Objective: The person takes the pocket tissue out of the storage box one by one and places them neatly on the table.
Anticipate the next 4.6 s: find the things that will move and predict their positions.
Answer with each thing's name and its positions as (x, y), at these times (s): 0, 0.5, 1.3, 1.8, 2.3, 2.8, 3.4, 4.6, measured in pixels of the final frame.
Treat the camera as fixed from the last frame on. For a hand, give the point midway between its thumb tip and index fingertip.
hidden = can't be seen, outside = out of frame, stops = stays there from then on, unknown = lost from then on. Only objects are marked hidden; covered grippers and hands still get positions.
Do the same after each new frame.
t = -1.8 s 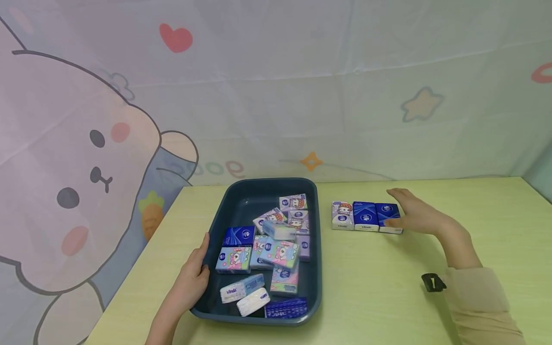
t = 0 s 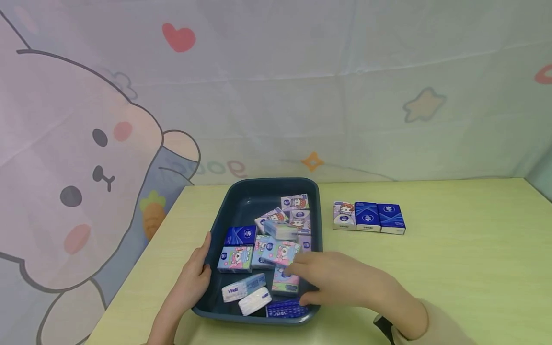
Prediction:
dark blue tissue pack: (286, 310) (286, 310) (286, 309) (284, 303) (283, 299) (284, 298) (294, 281) (347, 220)
right hand: (291, 282) (288, 292) (289, 293) (288, 292) (288, 290) (289, 288) (297, 272) (350, 219)

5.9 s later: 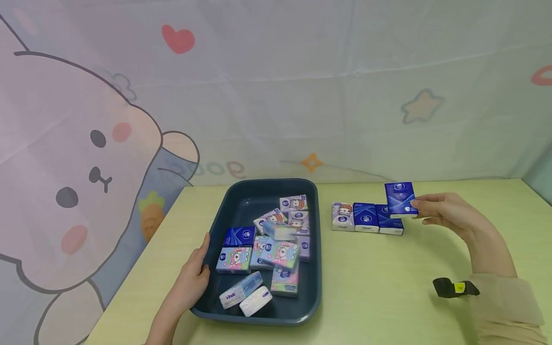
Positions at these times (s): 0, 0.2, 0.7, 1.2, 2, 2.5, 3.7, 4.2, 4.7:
dark blue tissue pack: (401, 199) (405, 203) (413, 211) (416, 213) (414, 218) stops
right hand: (402, 200) (405, 204) (412, 211) (415, 213) (414, 216) (414, 217) (414, 214) (410, 202) (395, 195)

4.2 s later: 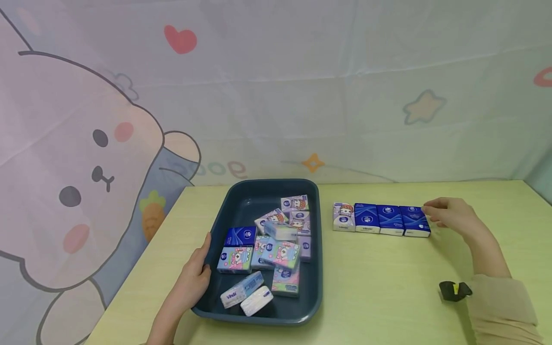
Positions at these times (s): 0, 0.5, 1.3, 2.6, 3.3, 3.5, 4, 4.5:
right hand: (411, 203) (396, 196) (344, 211) (287, 238) (274, 256) (272, 257) (271, 258) (275, 262)

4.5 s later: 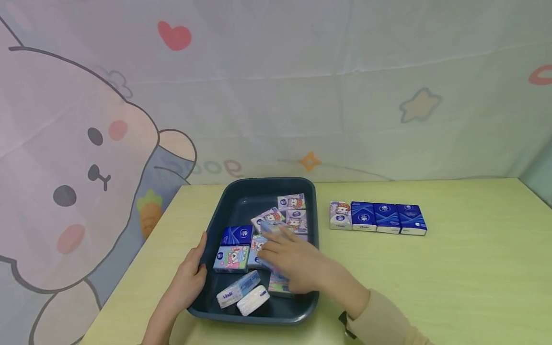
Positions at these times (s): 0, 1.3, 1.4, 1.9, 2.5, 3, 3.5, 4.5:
pastel tissue pack with pink cartoon: (275, 255) (294, 240) (302, 235) (345, 217) (348, 222) (342, 230) (340, 235) (339, 238)
right hand: (272, 261) (286, 236) (293, 232) (332, 214) (335, 220) (330, 226) (327, 229) (328, 231)

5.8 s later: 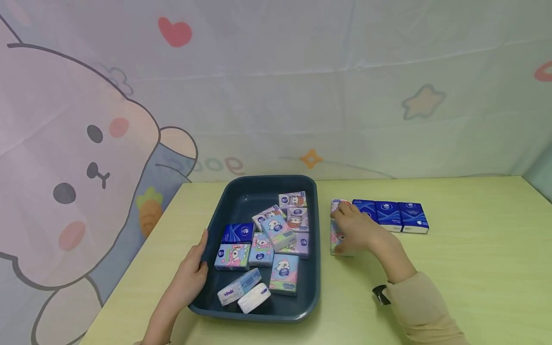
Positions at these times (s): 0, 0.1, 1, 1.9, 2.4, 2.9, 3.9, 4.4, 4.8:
pastel blue tissue pack with white cartoon: (278, 231) (278, 231) (278, 231) (278, 231) (278, 231) (278, 232) (277, 232) (283, 236) (291, 237)
right hand: (327, 229) (326, 227) (306, 211) (290, 222) (283, 226) (279, 226) (273, 228) (277, 231) (282, 232)

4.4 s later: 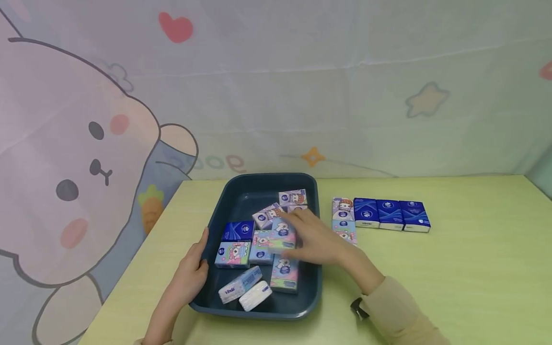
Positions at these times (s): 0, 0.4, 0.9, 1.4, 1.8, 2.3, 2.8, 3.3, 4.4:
pastel blue tissue pack with white cartoon: (284, 235) (292, 235) (320, 230) (346, 228) (356, 232) (368, 235) stops
right hand: (277, 229) (283, 230) (311, 224) (336, 220) (347, 226) (357, 229) stops

